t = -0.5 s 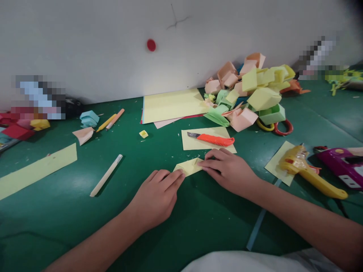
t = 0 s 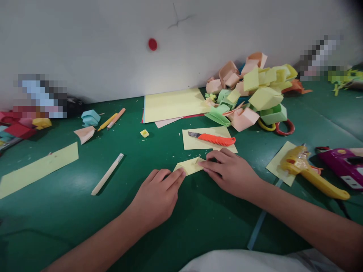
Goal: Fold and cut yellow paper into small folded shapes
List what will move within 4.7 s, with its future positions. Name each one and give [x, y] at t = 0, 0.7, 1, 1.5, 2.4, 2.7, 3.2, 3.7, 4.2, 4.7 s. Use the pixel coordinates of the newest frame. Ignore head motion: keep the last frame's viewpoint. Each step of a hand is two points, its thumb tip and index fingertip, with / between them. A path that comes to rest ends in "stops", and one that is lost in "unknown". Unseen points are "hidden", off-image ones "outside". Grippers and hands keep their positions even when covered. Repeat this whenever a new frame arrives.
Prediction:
folded yellow paper: [189, 166] [190, 165] [190, 166] [191, 168] [192, 185] [196, 190] [196, 192] [197, 191] [197, 193] [197, 199]
left hand: [177, 187]/[187, 175] [174, 188]/[189, 176] [172, 186]/[186, 178] [170, 181]/[178, 184] [187, 181]/[183, 182] [189, 190]/[191, 192] [190, 194]/[198, 189] [190, 194]/[200, 187] [187, 187]/[191, 190] [182, 201]/[192, 201]
right hand: [207, 168]/[200, 164] [200, 192]/[192, 175] [209, 177]/[201, 173] [212, 170]/[205, 165] [204, 181]/[198, 179] [204, 191]/[195, 186] [206, 182]/[198, 184] [205, 180]/[198, 182] [206, 185]/[196, 189] [217, 189]/[200, 197]

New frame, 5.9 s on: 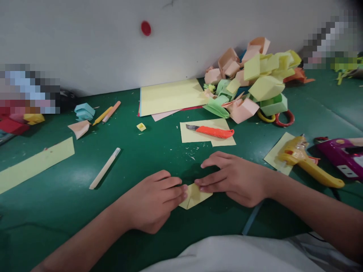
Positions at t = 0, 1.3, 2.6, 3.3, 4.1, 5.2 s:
folded yellow paper: [194, 195] [189, 184] [187, 180] [192, 175] [195, 177] [197, 184]
left hand: [174, 206]/[188, 200] [176, 179]/[175, 185] [180, 181]/[179, 178] [182, 186]/[186, 182] [178, 196]/[191, 182] [177, 187]/[183, 178]
right hand: [225, 188]/[201, 193] [202, 181]/[203, 183] [197, 176]/[194, 177] [199, 179]/[197, 179] [211, 193]/[195, 185] [200, 177]/[193, 170]

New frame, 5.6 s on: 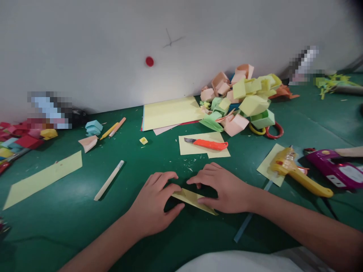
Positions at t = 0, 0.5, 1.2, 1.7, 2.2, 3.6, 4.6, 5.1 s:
folded yellow paper: [193, 199] [185, 192] [183, 177] [191, 181] [190, 185] [200, 191] [187, 168] [188, 172]
left hand: [179, 200]/[180, 193] [170, 185]/[169, 179] [169, 178]/[169, 179] [170, 180]/[172, 178] [176, 190]/[178, 183] [177, 185]/[181, 186] [172, 167]/[178, 167] [179, 168]/[180, 170]
right hand: [199, 203]/[189, 186] [198, 200]/[185, 191] [197, 198]/[184, 173] [202, 183]/[188, 173] [202, 185]/[183, 179] [200, 179]/[197, 182] [186, 161]/[182, 162] [190, 164]/[184, 163]

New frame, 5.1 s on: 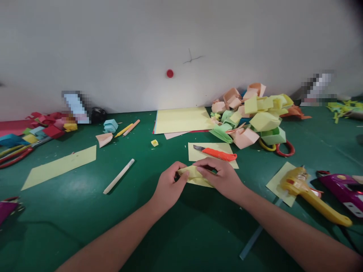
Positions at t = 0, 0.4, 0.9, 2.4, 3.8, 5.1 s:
folded yellow paper: [196, 177] [195, 178] [197, 181] [198, 186] [200, 183] [202, 185]
left hand: [187, 172]/[188, 174] [186, 170]/[188, 172] [191, 173]/[187, 177] [194, 175]/[190, 184] [189, 178]/[187, 182] [192, 179]/[192, 182]
right hand: [199, 169]/[193, 168] [196, 171]/[193, 175] [197, 171]/[195, 173] [194, 178]/[192, 175] [200, 173]/[203, 176] [201, 174]/[204, 177]

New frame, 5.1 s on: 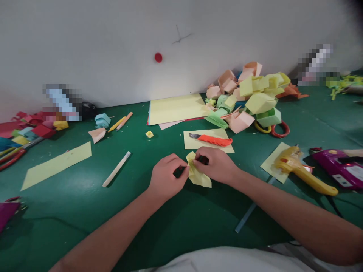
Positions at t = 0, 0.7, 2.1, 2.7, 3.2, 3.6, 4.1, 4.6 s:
folded yellow paper: [197, 172] [197, 177] [200, 174] [202, 174] [200, 175] [193, 172] [191, 158] [186, 169]
left hand: [186, 167]/[187, 169] [186, 168]/[187, 170] [191, 163]/[190, 163] [193, 164]/[192, 160] [192, 165]/[190, 162] [189, 160]/[186, 162] [191, 159]/[191, 161] [189, 159]/[189, 157]

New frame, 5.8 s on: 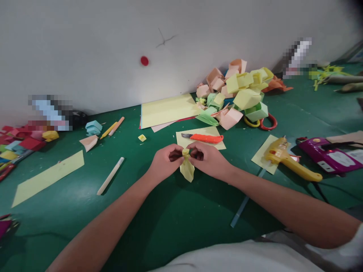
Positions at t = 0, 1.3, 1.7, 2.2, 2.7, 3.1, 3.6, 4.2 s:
left hand: [184, 158]/[185, 153] [181, 156]/[184, 155] [182, 153]/[179, 148] [186, 159]/[185, 151] [185, 157]/[184, 156] [184, 156]/[185, 154] [187, 157]/[186, 155] [186, 157]/[185, 158]

